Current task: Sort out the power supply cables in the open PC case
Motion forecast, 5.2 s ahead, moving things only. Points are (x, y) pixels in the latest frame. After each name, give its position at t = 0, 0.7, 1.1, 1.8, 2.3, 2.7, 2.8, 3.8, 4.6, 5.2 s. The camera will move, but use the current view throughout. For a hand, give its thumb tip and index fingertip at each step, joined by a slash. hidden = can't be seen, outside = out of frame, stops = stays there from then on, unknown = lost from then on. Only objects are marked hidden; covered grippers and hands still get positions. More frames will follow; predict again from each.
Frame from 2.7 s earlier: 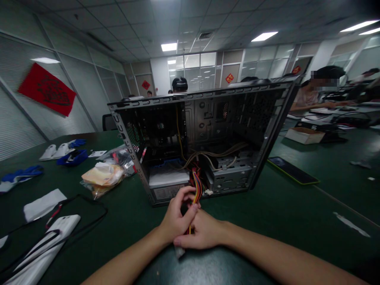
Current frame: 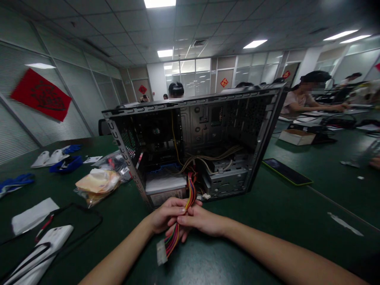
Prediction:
multicolored power supply cable bundle with white 24-pin connector: (175, 235) (175, 228) (174, 231) (172, 233) (188, 216) (169, 215) (173, 204) (183, 197) (190, 196) (192, 216)
left hand: (186, 212)/(195, 214) (185, 214)/(198, 204) (189, 217)/(201, 207) (192, 218)/(201, 212) (198, 231)/(197, 199) (178, 212)/(194, 217) (182, 204)/(191, 214) (183, 199)/(189, 225) (186, 202)/(193, 224) (182, 222)/(192, 220)
right hand: (176, 222)/(168, 229) (174, 225)/(167, 234) (174, 229)/(165, 234) (172, 229)/(167, 236) (196, 202)/(190, 226) (198, 205)/(203, 226) (194, 205)/(193, 203) (187, 205)/(188, 219) (193, 201)/(192, 216) (188, 228)/(177, 222)

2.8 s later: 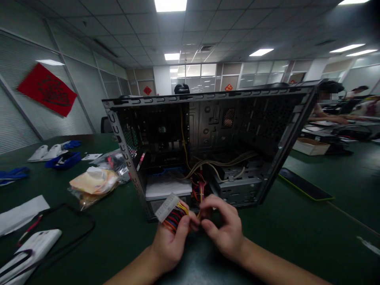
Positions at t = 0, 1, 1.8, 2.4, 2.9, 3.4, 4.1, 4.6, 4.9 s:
multicolored power supply cable bundle with white 24-pin connector: (177, 215) (189, 207) (196, 206) (200, 231) (186, 183) (163, 154) (164, 150) stops
left hand: (188, 216)/(197, 228) (190, 210)/(194, 242) (193, 214)/(199, 240) (189, 240)/(197, 235) (209, 230)/(212, 259) (216, 246)/(217, 265) (219, 254)/(217, 266) (221, 258)/(217, 267) (219, 257)/(217, 266)
right hand: (203, 219)/(201, 215) (194, 218)/(193, 234) (201, 213)/(199, 230) (195, 247)/(183, 239) (186, 196)/(178, 188) (165, 158)/(167, 157) (168, 156)/(171, 156) (163, 155)/(168, 157) (159, 159)/(168, 156)

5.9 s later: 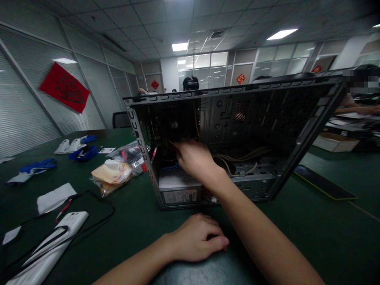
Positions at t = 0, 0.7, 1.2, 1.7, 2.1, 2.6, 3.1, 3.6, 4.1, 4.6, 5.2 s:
multicolored power supply cable bundle with white 24-pin connector: (173, 146) (175, 151) (172, 221) (216, 198) (218, 200) (218, 201) (219, 203) (220, 209) (217, 208) (220, 204) (216, 204)
left hand: (228, 244)/(225, 253) (196, 192)/(195, 175) unknown
right hand: (181, 152)/(174, 148) (185, 148)/(187, 153) outside/(182, 267) (172, 284)/(170, 263) (199, 273)/(199, 260) outside/(209, 272) outside/(199, 278) (227, 206)/(218, 216) (221, 196)/(210, 204) (213, 204)/(209, 203) (215, 201)/(206, 203)

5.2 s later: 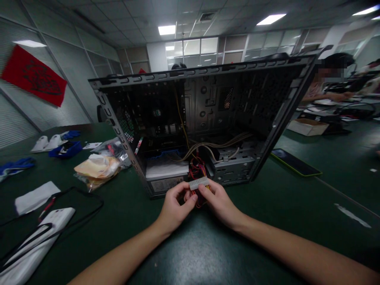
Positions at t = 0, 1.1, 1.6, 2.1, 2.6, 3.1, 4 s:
left hand: (197, 195)/(196, 193) (195, 197)/(193, 201) (197, 197)/(195, 202) (196, 196)/(197, 195) (196, 196)/(194, 200) (198, 197)/(195, 200) (199, 197)/(200, 199)

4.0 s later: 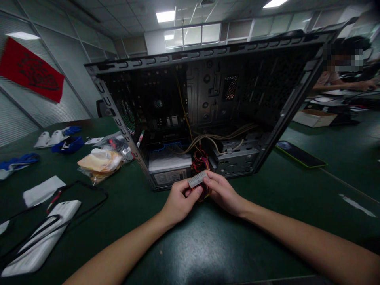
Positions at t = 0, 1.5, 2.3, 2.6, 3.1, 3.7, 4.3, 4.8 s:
multicolored power supply cable bundle with white 24-pin connector: (201, 184) (199, 186) (196, 184) (198, 184) (198, 182) (187, 184) (190, 181) (196, 177)
left hand: (203, 189)/(204, 191) (203, 189)/(204, 192) (194, 186)/(195, 193) (198, 185)/(197, 195) (201, 184)/(200, 188) (179, 171)/(190, 180) (183, 173)/(200, 183) (195, 183)/(210, 200)
right hand: (203, 179)/(199, 185) (205, 179)/(202, 186) (202, 184)/(199, 187) (205, 185)/(202, 189) (199, 187)/(201, 192) (198, 198)/(188, 184) (196, 209)/(188, 199) (203, 184)/(197, 180)

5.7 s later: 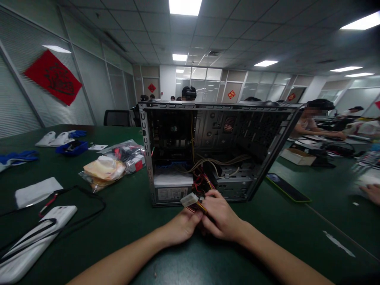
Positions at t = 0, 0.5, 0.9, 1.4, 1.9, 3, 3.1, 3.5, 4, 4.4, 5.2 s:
multicolored power supply cable bundle with white 24-pin connector: (196, 206) (197, 210) (196, 208) (195, 209) (195, 209) (195, 209) (196, 210) (200, 214) (194, 224) (179, 180) (173, 145)
left hand: (203, 211)/(206, 231) (203, 217)/(210, 239) (201, 215)/(209, 236) (200, 214)/(208, 235) (200, 214)/(207, 233) (200, 216)/(208, 237) (201, 217)/(208, 237) (220, 251)/(209, 252) (221, 284)/(209, 274) (221, 283)/(208, 271) (213, 273)/(208, 266)
right hand: (204, 216)/(202, 219) (203, 219)/(201, 221) (202, 218)/(201, 221) (201, 218)/(200, 221) (201, 218)/(200, 220) (202, 219)/(200, 221) (203, 219)/(198, 218) (202, 218)/(196, 217) (197, 223)/(193, 221) (184, 185)/(183, 185) (175, 148)/(178, 151)

